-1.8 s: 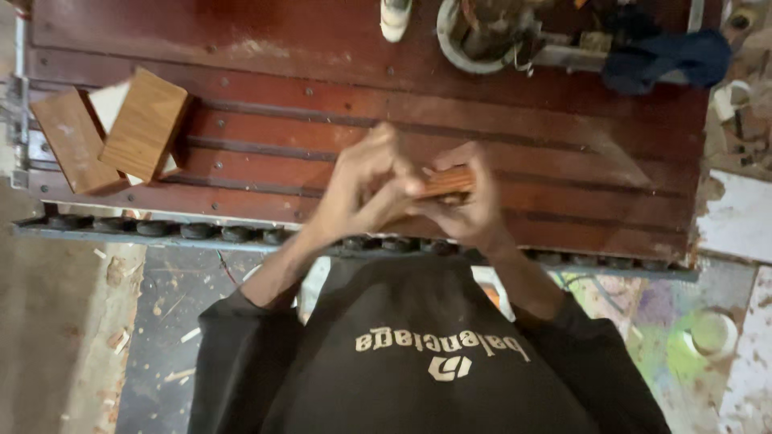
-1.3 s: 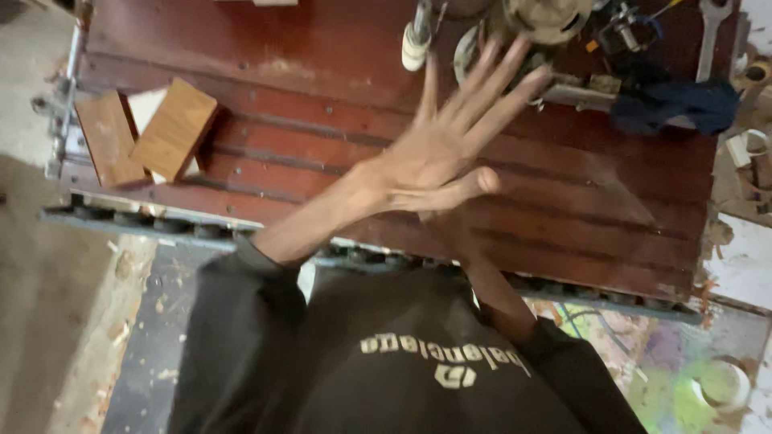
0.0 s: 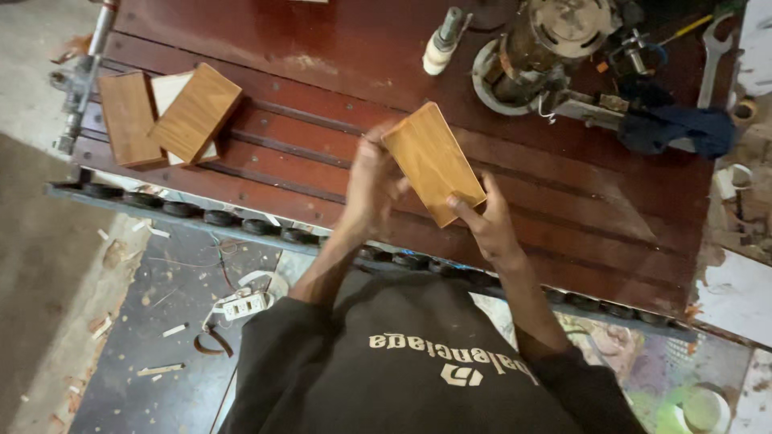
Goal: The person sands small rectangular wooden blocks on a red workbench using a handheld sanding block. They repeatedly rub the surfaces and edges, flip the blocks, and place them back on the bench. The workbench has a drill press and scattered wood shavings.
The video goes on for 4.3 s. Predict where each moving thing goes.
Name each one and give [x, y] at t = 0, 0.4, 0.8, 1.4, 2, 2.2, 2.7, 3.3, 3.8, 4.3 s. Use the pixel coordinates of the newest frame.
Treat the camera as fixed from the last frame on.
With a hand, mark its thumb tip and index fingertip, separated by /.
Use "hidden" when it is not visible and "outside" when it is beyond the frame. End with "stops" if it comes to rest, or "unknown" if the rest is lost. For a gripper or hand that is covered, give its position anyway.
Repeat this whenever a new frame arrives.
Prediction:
wood-grain rectangular block: [433, 164] [421, 192] [389, 184] [392, 181] [382, 183] [379, 180] [120, 118] [135, 114] stops
wood-grain rectangular block: [195, 112] [195, 112] [195, 112] [195, 112] [195, 112] [195, 112] [195, 112] [215, 87] [174, 114] [174, 114]
left hand: [384, 150]/[394, 133] [379, 127]/[390, 112] [511, 205]/[511, 142] [499, 210]/[476, 159] [494, 240]/[494, 183] [470, 241]/[480, 178] [187, 120]/[87, 113] [244, 124]/[199, 87] [304, 5]/outside [411, 125]/[437, 122]
right hand: [449, 203]/[458, 175] [441, 208]/[448, 187] [410, 204]/[423, 188] [391, 212]/[408, 193] [393, 212]/[410, 194] [400, 209]/[416, 190] [331, 257]/[322, 213] [374, 225]/[374, 206] [421, 238]/[417, 224] [556, 238]/[533, 187]

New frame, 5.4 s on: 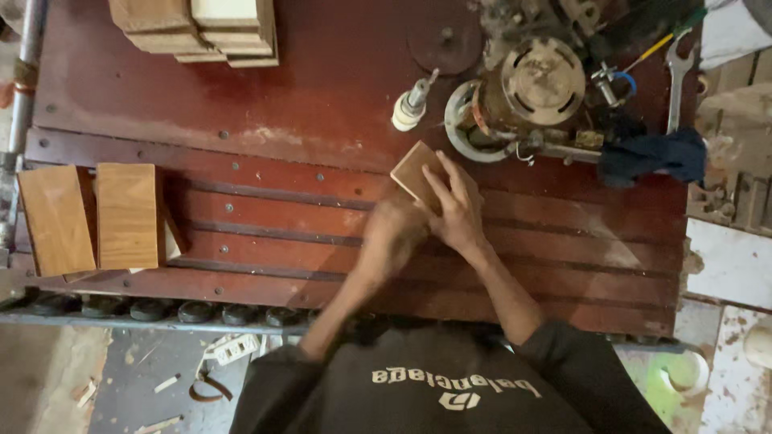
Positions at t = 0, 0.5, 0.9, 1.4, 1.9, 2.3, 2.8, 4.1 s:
wood-grain rectangular block: [427, 176] [437, 179] [457, 187] [465, 197] [382, 157] [354, 168] [366, 158] [345, 124]
left hand: [424, 239]/[428, 228] [414, 204]/[411, 178] [427, 208]/[419, 190] [423, 211]/[417, 199] [352, 133]/[351, 120] [319, 159]/[320, 145] [341, 175]/[336, 150] [347, 153]/[318, 111]
right hand: [417, 203]/[428, 166] [428, 206]/[438, 167] [441, 212]/[454, 176] [440, 213]/[452, 185] [356, 174]/[360, 149] [342, 198]/[334, 181] [378, 201]/[358, 184] [443, 255]/[419, 235]

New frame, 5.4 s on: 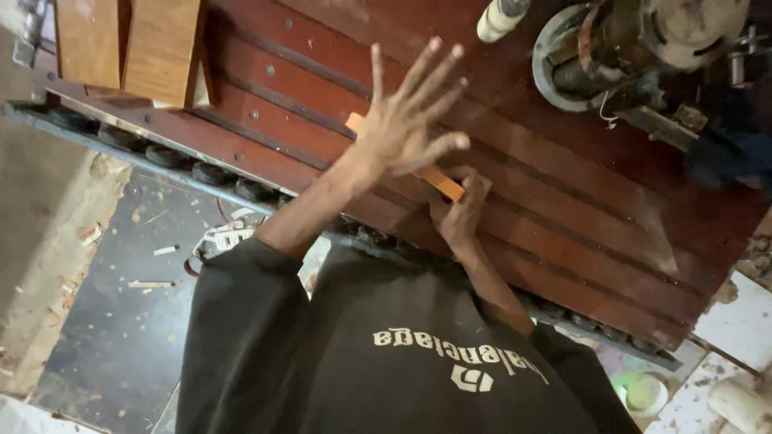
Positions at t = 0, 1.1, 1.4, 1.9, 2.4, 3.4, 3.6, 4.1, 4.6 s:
wood-grain rectangular block: [410, 162] [493, 321] [484, 331] [488, 338] [530, 216] [527, 235] [528, 245] [502, 231] [522, 236]
left hand: [461, 136]/[459, 76] [437, 336]/[476, 262] [451, 309]/[460, 290] [455, 298]/[467, 296] [458, 226]/[469, 165] [476, 227]/[489, 207] [463, 230]/[479, 213] [478, 231]/[491, 212] [506, 236]/[494, 212]
right hand: [431, 185]/[446, 183] [472, 302]/[472, 267] [464, 329]/[470, 290] [463, 333]/[457, 289] [475, 215]/[481, 190] [496, 213]/[524, 148] [441, 231]/[461, 152] [515, 229]/[558, 168] [522, 269]/[564, 203]

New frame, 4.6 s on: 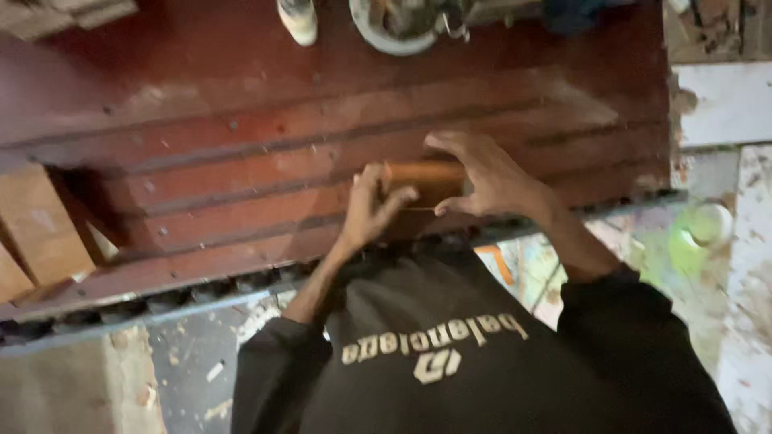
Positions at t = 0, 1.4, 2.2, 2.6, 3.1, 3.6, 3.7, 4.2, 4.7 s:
wood-grain rectangular block: [425, 184] [422, 264] [369, 181] [386, 182] [326, 179] [276, 169] [201, 185] outside outside
wood-grain rectangular block: hidden hidden hidden hidden hidden hidden hidden outside [111, 26]
left hand: [414, 192]/[394, 177] [371, 277]/[379, 253] [460, 190]/[440, 105] [391, 180]/[385, 142] [234, 170]/[142, 89] [250, 198]/[175, 184] [232, 179]/[145, 180] outside outside
right hand: [437, 213]/[437, 135] [434, 282]/[407, 248] [423, 190]/[426, 155] [408, 200]/[424, 140] [357, 189]/[359, 170] [310, 214]/[326, 175] [281, 255]/[275, 197] [332, 202]/[326, 180] [330, 191]/[323, 146]

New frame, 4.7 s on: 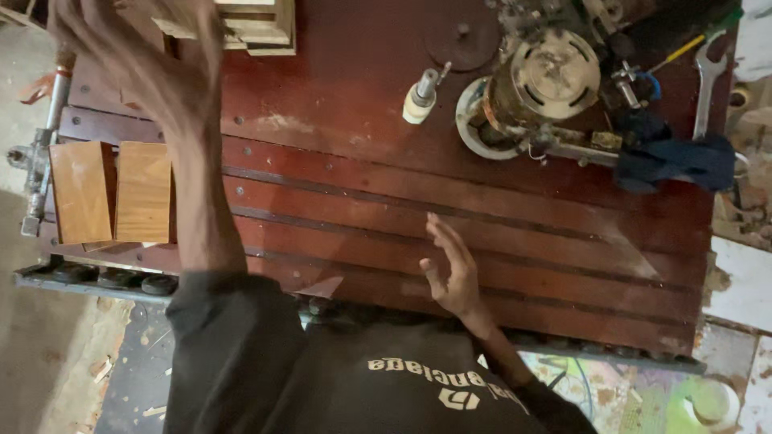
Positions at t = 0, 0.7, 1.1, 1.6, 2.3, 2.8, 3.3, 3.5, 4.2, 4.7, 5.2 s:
wood-grain rectangular block: [299, 75] [458, 204] [452, 231] [435, 263] [483, 199] [453, 192] [448, 186] [453, 188] [456, 197] [499, 211] [394, 153]
left hand: [221, 29]/outside [488, 292]/[484, 218] [470, 259]/[441, 197] [406, 228]/[420, 202] [465, 283]/[463, 248] [429, 224]/[423, 215] [429, 201]/[421, 173] [430, 204]/[426, 183] [439, 212]/[434, 195] [460, 226]/[455, 212] [368, 121]/[372, 113]
right hand: [423, 257]/[431, 219] [494, 203]/[452, 198] [496, 217]/[456, 206] [459, 224]/[451, 218] [475, 231]/[496, 197] [445, 223]/[461, 202] [442, 212]/[454, 177] [446, 216]/[461, 184] [453, 222]/[473, 198] [482, 229]/[488, 206] [377, 158]/[379, 146]

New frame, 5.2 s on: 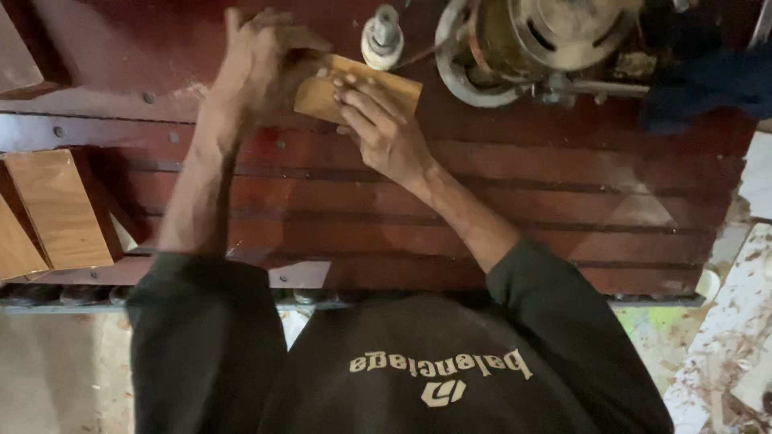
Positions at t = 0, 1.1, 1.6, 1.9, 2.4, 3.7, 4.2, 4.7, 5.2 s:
wood-grain rectangular block: [358, 94] [352, 123] [318, 62] [291, 18] [373, 185] [421, 200] [418, 232] [394, 231] [369, 230]
left hand: [314, 67]/[316, 52] [345, 135]/[306, 103] [315, 70]/[261, 56] [320, 68]/outside [379, 222]/[274, 144] [288, 213]/[298, 151] [398, 224]/[394, 148] outside/[579, 247] outside
right hand: [337, 118]/[337, 101] [383, 178]/[359, 139] [455, 218]/[455, 212] [462, 227]/[461, 222] [402, 248]/[430, 207] [413, 216]/[413, 200] [399, 240]/[418, 216] [396, 228]/[406, 205] [376, 248]/[385, 227]

